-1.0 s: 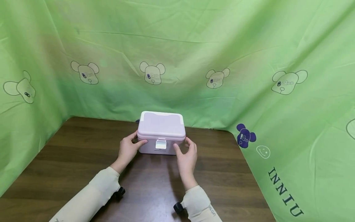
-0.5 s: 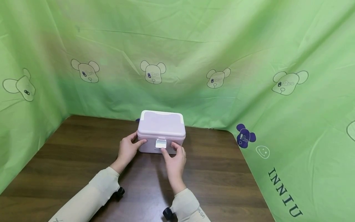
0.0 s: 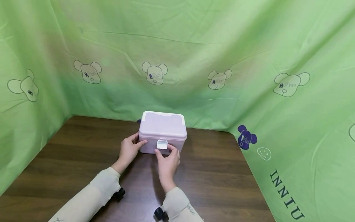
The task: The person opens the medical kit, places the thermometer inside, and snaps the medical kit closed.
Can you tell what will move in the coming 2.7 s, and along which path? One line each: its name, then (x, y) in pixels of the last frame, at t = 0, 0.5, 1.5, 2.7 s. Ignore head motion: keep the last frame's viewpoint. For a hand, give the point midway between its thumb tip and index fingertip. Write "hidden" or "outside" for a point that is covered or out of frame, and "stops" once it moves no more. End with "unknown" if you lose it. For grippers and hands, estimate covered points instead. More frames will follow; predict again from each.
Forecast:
right hand: (171, 147) (170, 147) (171, 138) (171, 142)

